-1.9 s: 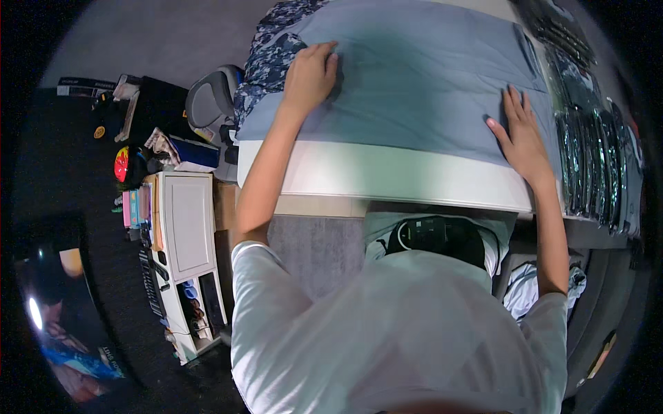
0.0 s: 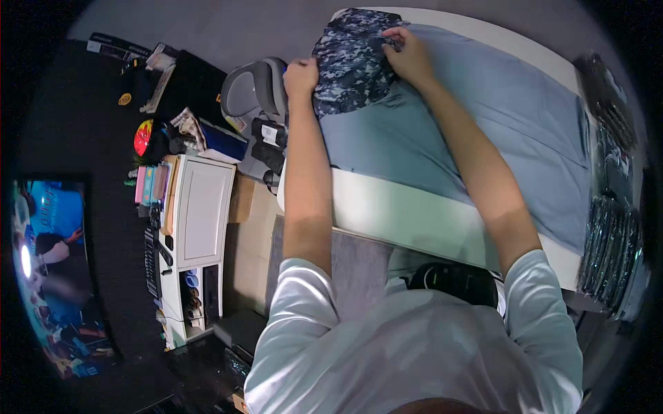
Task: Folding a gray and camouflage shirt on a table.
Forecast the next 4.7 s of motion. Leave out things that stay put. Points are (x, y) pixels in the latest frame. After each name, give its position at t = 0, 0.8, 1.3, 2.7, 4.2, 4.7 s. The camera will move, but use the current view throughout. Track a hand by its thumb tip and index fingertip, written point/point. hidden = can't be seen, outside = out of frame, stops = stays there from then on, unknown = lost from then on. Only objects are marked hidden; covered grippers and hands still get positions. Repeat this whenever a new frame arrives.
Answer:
left hand: (311, 53)/(302, 61) (298, 36)/(295, 38) (310, 55)/(305, 40) (320, 93)/(313, 85) (316, 53)/(306, 61) (382, 106)/(373, 93)
right hand: (381, 45)/(384, 34) (374, 30)/(372, 21) (359, 24)/(351, 12) (371, 155)/(348, 153) (576, 174)/(582, 158) (556, 140)/(563, 144)

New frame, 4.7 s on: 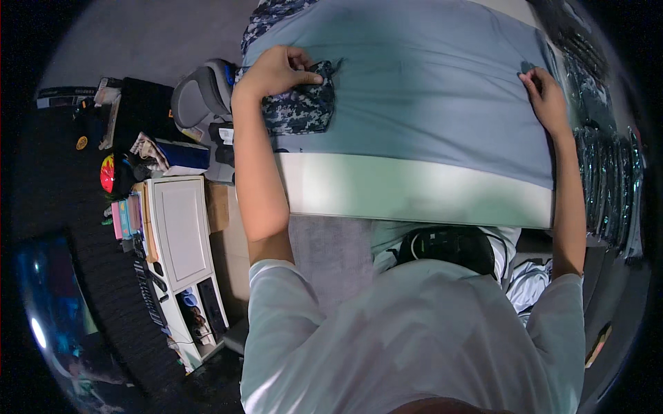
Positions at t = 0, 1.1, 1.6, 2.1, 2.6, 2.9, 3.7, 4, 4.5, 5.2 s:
gray shirt with camouflage sleeves: (406, 78) (385, 76) (380, 77) (419, 74) (418, 73) (420, 74) (419, 77) (427, 80) (428, 73) (447, 106)
left hand: (320, 78)/(309, 68) (336, 59)/(339, 37) (320, 73)/(330, 37) (316, 89)/(334, 37) (317, 98)/(340, 53) (315, 100)/(339, 56) outside outside outside (244, 98)/(238, 90)
right hand: (522, 75)/(530, 79) (397, 68)/(393, 60) (333, 63)/(335, 49) (337, 61)/(344, 51) (523, 30)/(526, 28) (517, 29)/(522, 22) (527, 26)/(525, 22) (538, 29)/(539, 27) (568, 40)/(566, 36) (581, 151)/(578, 146)

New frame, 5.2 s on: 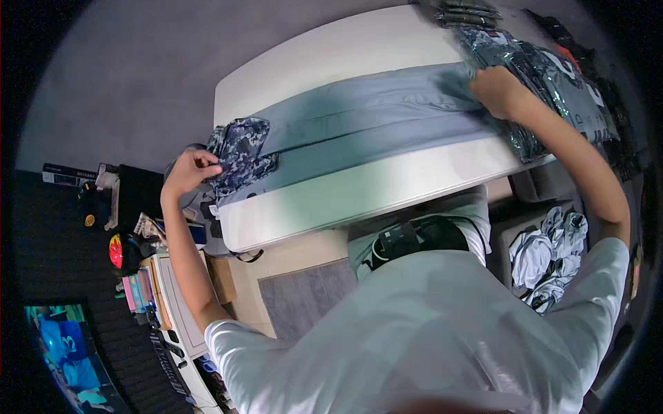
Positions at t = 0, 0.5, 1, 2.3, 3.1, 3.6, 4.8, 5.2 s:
gray shirt with camouflage sleeves: (352, 122) (336, 128) (332, 130) (338, 129) (340, 136) (337, 136) (331, 131) (330, 130)
left hand: (217, 165)/(212, 161) (218, 156)/(211, 153) (238, 189)/(232, 190) (220, 223)/(227, 208) (198, 149)/(204, 157) (201, 146)/(202, 148) (186, 192)/(184, 187) (196, 200)/(191, 193)
right hand: (491, 96)/(486, 94) (411, 79)/(413, 66) (405, 121)/(406, 114) (257, 168)/(270, 162) (356, 77)/(368, 75) (364, 77)/(381, 73) (238, 196)/(229, 166) (224, 192)/(199, 161)

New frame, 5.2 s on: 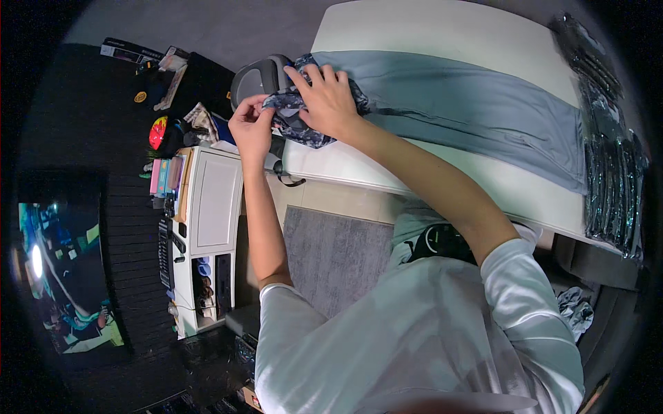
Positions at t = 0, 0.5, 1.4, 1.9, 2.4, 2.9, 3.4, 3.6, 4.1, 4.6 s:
left hand: (272, 107)/(269, 98) (255, 121)/(255, 112) (255, 117)/(259, 110) (280, 144)/(272, 133) (260, 149)/(269, 136) (259, 152)/(266, 139) (267, 62)/(274, 63) (303, 74)/(286, 86) (287, 86)/(286, 88) (288, 92)/(291, 90)
right hand: (305, 111)/(292, 69) (330, 143)/(308, 126) (310, 178)/(313, 172) (327, 159)/(325, 148) (335, 149)/(327, 144) (336, 157)/(329, 153) (342, 61)/(353, 41) (366, 70)/(379, 55) (391, 126)/(365, 100) (365, 113)/(363, 99)

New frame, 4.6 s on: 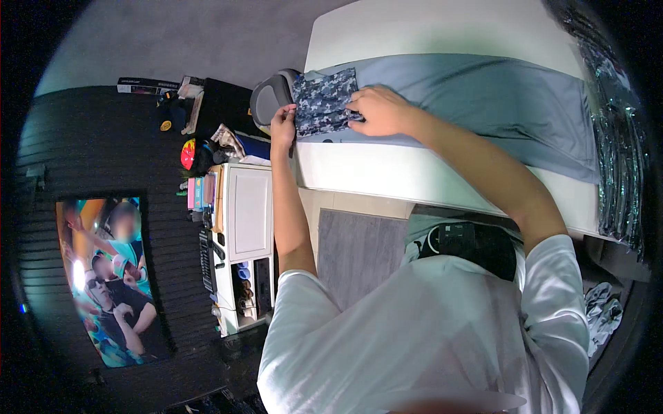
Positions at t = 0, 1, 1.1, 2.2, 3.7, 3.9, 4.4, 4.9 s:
gray shirt with camouflage sleeves: (440, 101) (454, 102) (455, 102) (447, 103) (474, 98) (450, 100) (375, 112) (383, 106)
left hand: (292, 110)/(294, 107) (544, 159)/(548, 125) (547, 164)/(551, 131) (534, 151)/(535, 139) unknown
right hand: (354, 124)/(353, 109) (587, 107)/(593, 111) (589, 108)/(594, 112) (586, 87)/(600, 97) unknown

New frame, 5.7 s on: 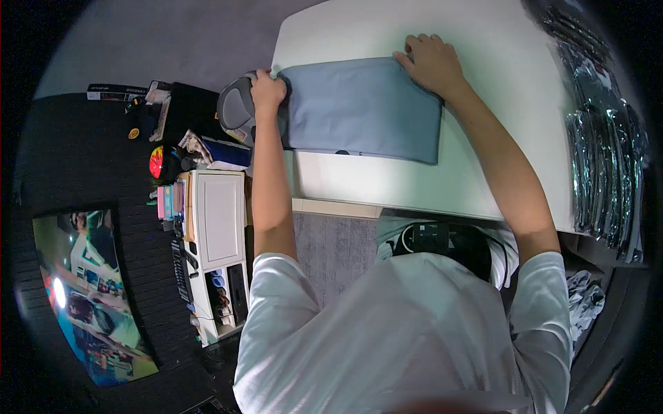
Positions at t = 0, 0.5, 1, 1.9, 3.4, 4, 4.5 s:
gray shirt with camouflage sleeves: (360, 108) (359, 106) (353, 111) (348, 110) (443, 118) (444, 119) (450, 118)
left hand: (279, 76)/(270, 72) (287, 89)/(277, 88) (329, 84)/(314, 63) (378, 85)/(348, 62) (414, 95)/(410, 84) (427, 134)/(402, 140) (430, 156)/(397, 141)
right hand: (399, 53)/(413, 50) (363, 101)/(376, 64) (438, 75)/(464, 85) (423, 91)/(417, 80) (403, 59)/(417, 54) (412, 42)/(427, 48) (404, 64)/(406, 58)

